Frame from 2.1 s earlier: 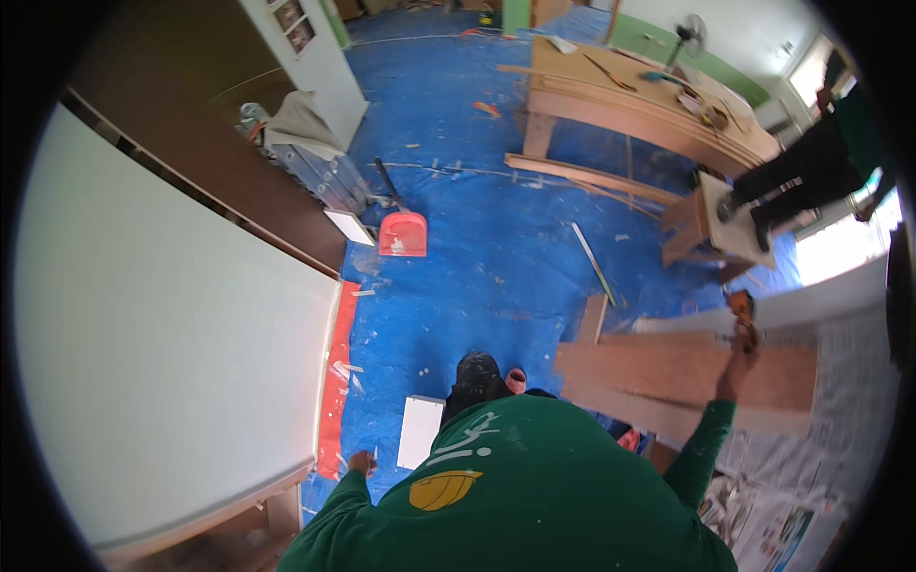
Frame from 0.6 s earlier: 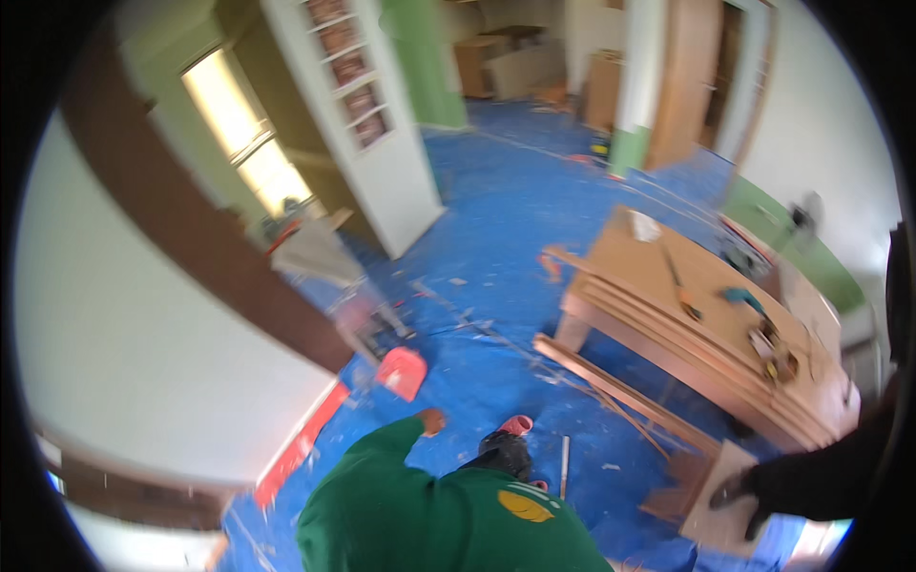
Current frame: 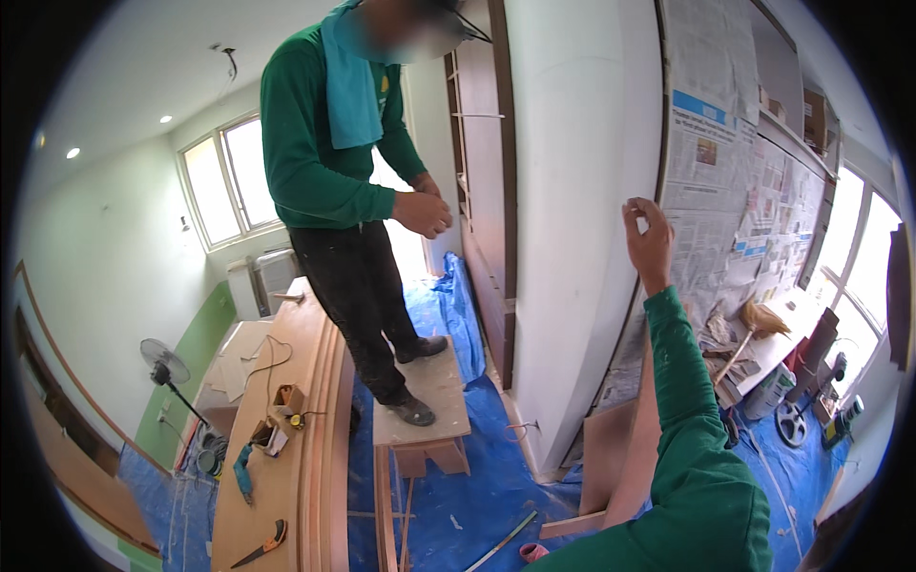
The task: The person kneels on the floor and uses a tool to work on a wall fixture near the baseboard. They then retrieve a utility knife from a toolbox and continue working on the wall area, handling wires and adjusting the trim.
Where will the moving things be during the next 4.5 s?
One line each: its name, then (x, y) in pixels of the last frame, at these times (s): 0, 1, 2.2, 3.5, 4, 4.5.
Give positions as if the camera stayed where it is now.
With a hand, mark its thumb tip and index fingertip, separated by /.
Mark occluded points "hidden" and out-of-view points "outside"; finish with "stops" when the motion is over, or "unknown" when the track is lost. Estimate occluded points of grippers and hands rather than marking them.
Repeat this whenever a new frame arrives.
thin dark marking string: hidden hidden hidden hidden (451, 290) (477, 305)
left hand: (420, 522)/(422, 521) (474, 550)/(470, 549) outside (453, 290)/(458, 289) (448, 281)/(454, 280) (468, 298)/(473, 298)
right hand: (627, 209)/(632, 207) (631, 523)/(630, 527) outside (574, 351)/(596, 348) stops

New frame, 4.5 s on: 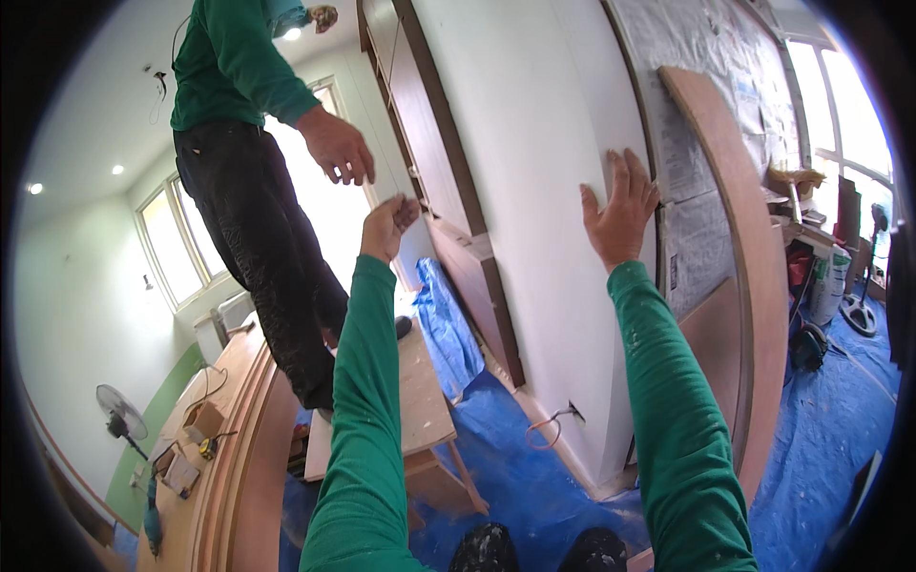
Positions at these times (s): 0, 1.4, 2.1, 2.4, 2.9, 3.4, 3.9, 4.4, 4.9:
thin dark marking string: (412, 207) (468, 354) (483, 365) (502, 376) (517, 398) (531, 402) (541, 374) (556, 345) (566, 343)
left hand: (395, 198)/(404, 199) (461, 349)/(466, 347) (470, 356)/(473, 358) (495, 368)/(499, 373) (515, 396)/(515, 395) (530, 410)/(526, 411) (537, 416)/(534, 416) (543, 412)/(539, 413) (543, 414)/(542, 414)

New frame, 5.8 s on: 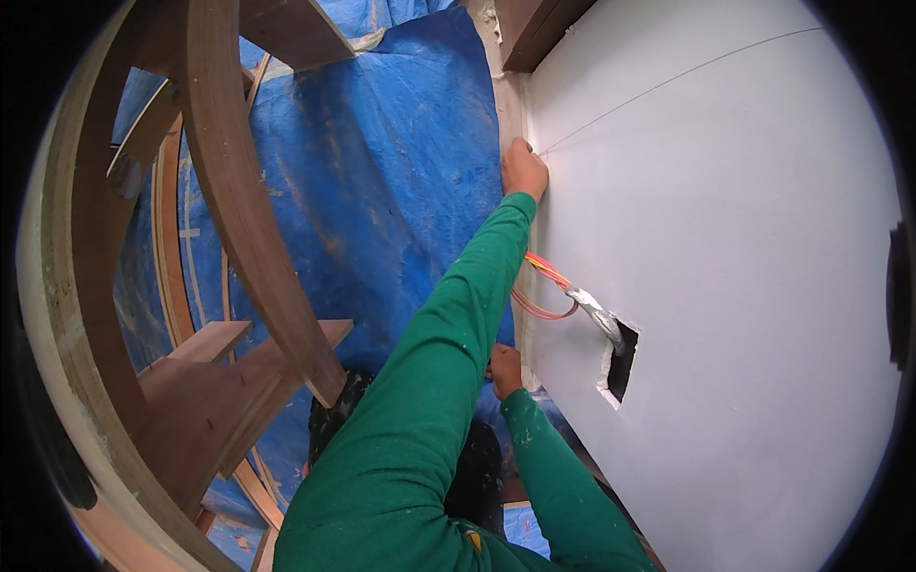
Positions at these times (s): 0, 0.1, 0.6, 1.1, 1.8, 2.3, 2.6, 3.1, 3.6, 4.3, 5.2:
thin dark marking string: (670, 80) (670, 80) (676, 88) (677, 84) (663, 81) (634, 86) (603, 86) (626, 92) (624, 92) (617, 96) (623, 90)

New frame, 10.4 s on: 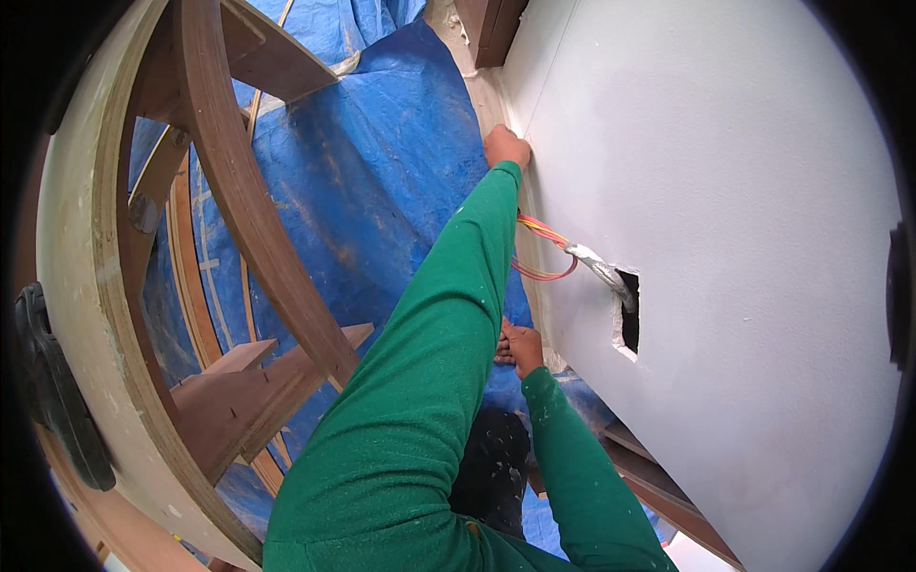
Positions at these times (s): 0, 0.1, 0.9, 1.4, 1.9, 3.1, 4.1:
thin dark marking string: (550, 69) (546, 70) (588, 65) (589, 63) (579, 64) (579, 57) (543, 59)

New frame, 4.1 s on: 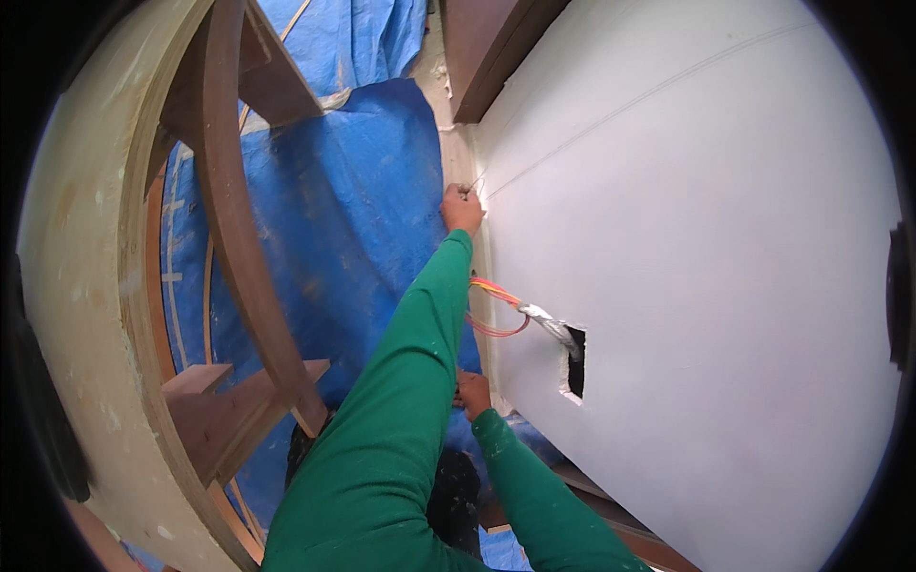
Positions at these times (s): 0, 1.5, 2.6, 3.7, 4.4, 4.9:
thin dark marking string: (512, 122) (432, 460) outside (162, 515) hidden hidden
left hand: (470, 191)/(466, 189) (448, 460)/(448, 451) outside (156, 526)/(140, 528) (114, 517)/(90, 495) unknown
right hand: (450, 363)/(450, 380) (449, 423)/(461, 413) outside (506, 209)/(517, 191) (830, 152)/(815, 92) unknown

